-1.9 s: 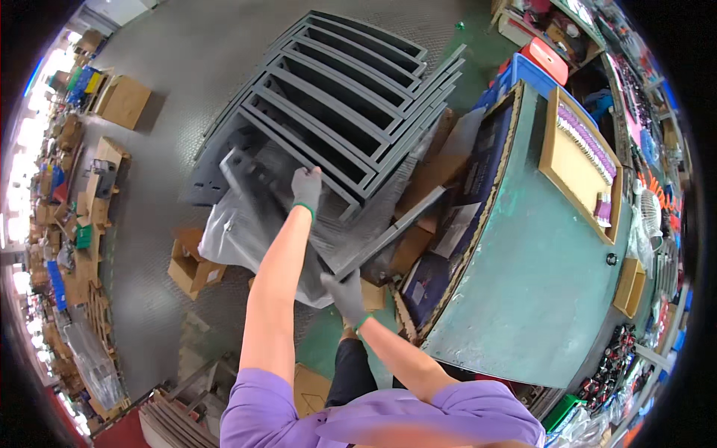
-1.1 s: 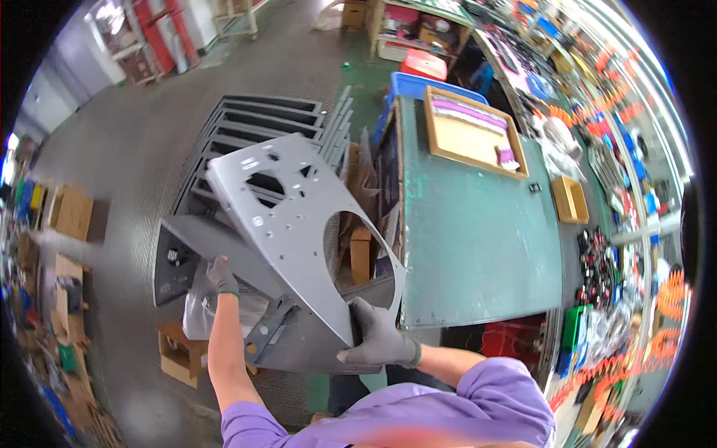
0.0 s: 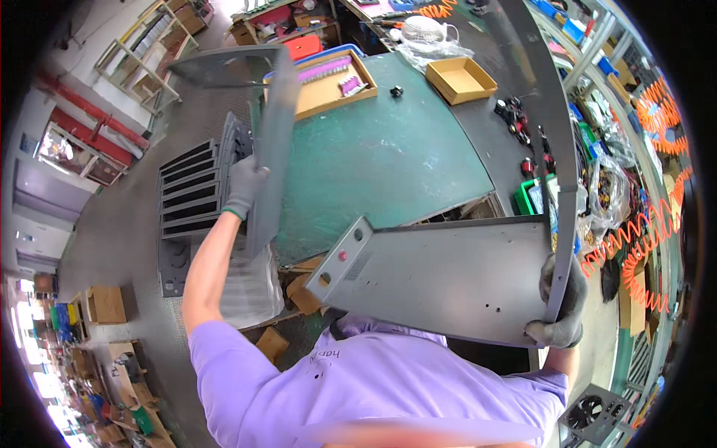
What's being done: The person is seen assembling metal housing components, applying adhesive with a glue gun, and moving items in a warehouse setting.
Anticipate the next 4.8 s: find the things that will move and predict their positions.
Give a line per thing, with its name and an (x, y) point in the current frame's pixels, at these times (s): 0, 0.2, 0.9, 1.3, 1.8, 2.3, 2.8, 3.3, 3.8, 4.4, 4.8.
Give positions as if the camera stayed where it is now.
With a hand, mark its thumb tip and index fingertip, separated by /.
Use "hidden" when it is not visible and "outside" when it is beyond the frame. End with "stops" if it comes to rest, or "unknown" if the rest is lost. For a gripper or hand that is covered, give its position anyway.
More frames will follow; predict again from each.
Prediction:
gray bent metal housing: (482, 269) (512, 283) (532, 419) (549, 442) (567, 400) (573, 368) (596, 344) (591, 349) (578, 364) stops
gray bent metal housing: (263, 134) (354, 121) (411, 175) (455, 125) stops
left hand: (265, 167)/(264, 160) (325, 173)/(322, 169) (384, 226)/(382, 218) (545, 339)/(538, 348) (541, 331)/(541, 325) (580, 247)/(584, 237) (510, 170)/(510, 153) (508, 142)/(499, 128) (508, 142)/(499, 125) (509, 142)/(496, 125) (508, 142)/(498, 141)
right hand: (534, 327)/(542, 267) (551, 344)/(570, 287) outside/(592, 446) unknown

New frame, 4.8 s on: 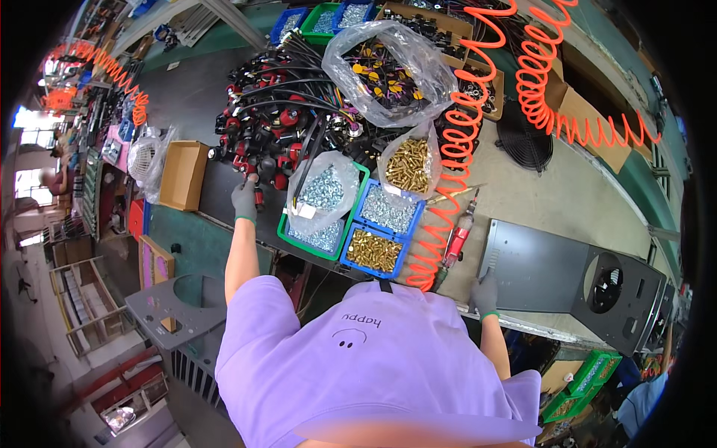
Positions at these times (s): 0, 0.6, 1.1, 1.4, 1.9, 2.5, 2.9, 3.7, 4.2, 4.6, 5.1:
gray bent metal housing: (557, 274) (570, 283) (574, 275) (564, 269) (577, 277) stops
red socket connector with black cap: (251, 179) (479, 218) (522, 273) (527, 282) (532, 271) (528, 264) (521, 264) (519, 262) (516, 259) stops
black socket connector with cap: (245, 186) (494, 212) (570, 294) stops
left hand: (253, 174)/(250, 180) (487, 218)/(481, 214) (523, 257)/(517, 247) (485, 240)/(475, 230) (527, 262)/(527, 255) (530, 273)/(530, 256) (526, 268)/(525, 257) (523, 258)/(518, 256) (520, 255)/(516, 252) stops
right hand: (475, 281)/(485, 271) (502, 266)/(505, 250) (534, 271)/(525, 263) (540, 283)/(533, 270) (536, 273)/(538, 259) (534, 271)/(530, 262) (533, 269)/(525, 267) (529, 279)/(532, 267) (522, 278)/(529, 257) (528, 276)/(532, 255) (521, 267)/(523, 251)

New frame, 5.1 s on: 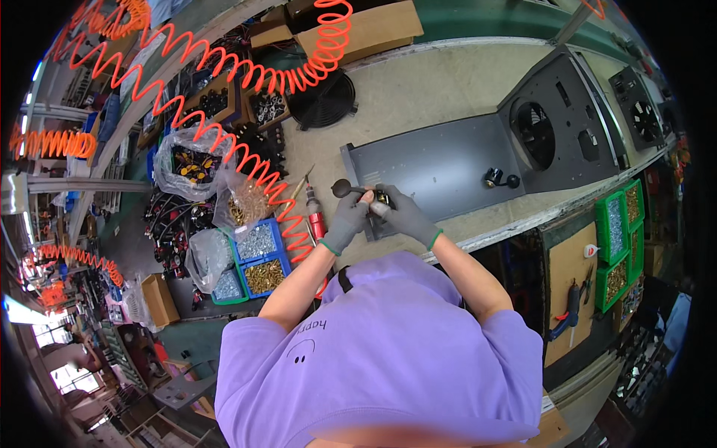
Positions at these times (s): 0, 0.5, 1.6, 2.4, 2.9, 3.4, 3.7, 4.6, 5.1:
red socket connector with black cap: (371, 197) (360, 197) (338, 179) (342, 175) (344, 175) stops
left hand: (369, 191)/(375, 192) (364, 191)/(369, 196) (339, 166)/(343, 172) (352, 182)/(343, 181) (359, 187)/(342, 181) stops
right hand: (375, 204)/(377, 188) (369, 199)/(371, 186) (366, 175)/(366, 176) (357, 171)/(358, 167) (357, 172)/(357, 159) (355, 166)/(357, 168) (360, 169)/(358, 166) (360, 162)/(362, 163) (363, 172)/(363, 164)

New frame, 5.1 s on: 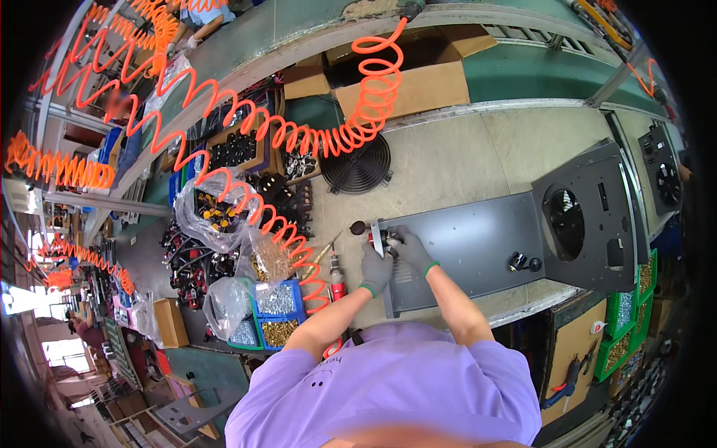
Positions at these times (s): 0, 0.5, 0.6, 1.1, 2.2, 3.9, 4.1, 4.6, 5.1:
gray bent metal housing: (510, 237) (509, 237) (511, 238) (511, 239) (447, 258) (509, 252) stops
red socket connector with black cap: (373, 236) (373, 237) (375, 241) (375, 243) (370, 235) (379, 262) stops
black socket connector with cap: (518, 261) (518, 261) (518, 261) (518, 261) hidden (398, 284) (396, 285) (393, 287) (391, 299)
left hand: (387, 253)/(372, 246) (386, 253)/(370, 244) (388, 256)/(372, 248) (390, 258)/(372, 250) (382, 252)/(356, 231) (385, 275)/(382, 269) (384, 279)/(380, 274) (379, 277)/(376, 272) (392, 305)/(390, 277)
right hand: (389, 241)/(389, 231) (387, 230)/(390, 228) (388, 236)/(389, 232) (391, 233)/(393, 243) (412, 182)/(422, 171) (395, 292)/(405, 266) (393, 292)/(402, 265) (391, 294)/(399, 268) (397, 273)/(390, 276)

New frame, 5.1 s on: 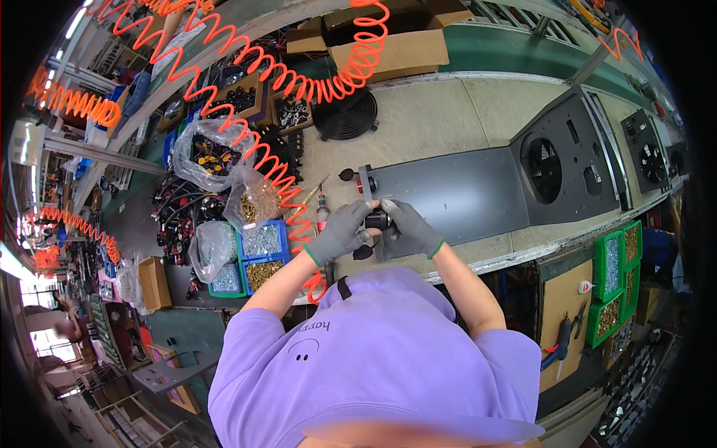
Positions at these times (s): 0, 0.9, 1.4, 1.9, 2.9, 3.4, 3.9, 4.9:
black socket connector with cap: (376, 222) (378, 228) (377, 225) (373, 223) (378, 226) (378, 228) (376, 232) (368, 244)
left hand: (378, 233)/(376, 203) (383, 236)/(380, 216) (380, 235)/(379, 213) (377, 234)/(375, 213) (379, 235)/(378, 213) (379, 238)/(379, 215) (378, 240)/(378, 220) (369, 247)/(374, 236)
right hand: (383, 201)/(376, 211) (386, 216)/(388, 214) (392, 221)/(393, 211) (388, 225)/(389, 204) (387, 224)/(386, 215) (388, 226)/(388, 219) (381, 230)/(384, 224) (383, 243)/(381, 242)

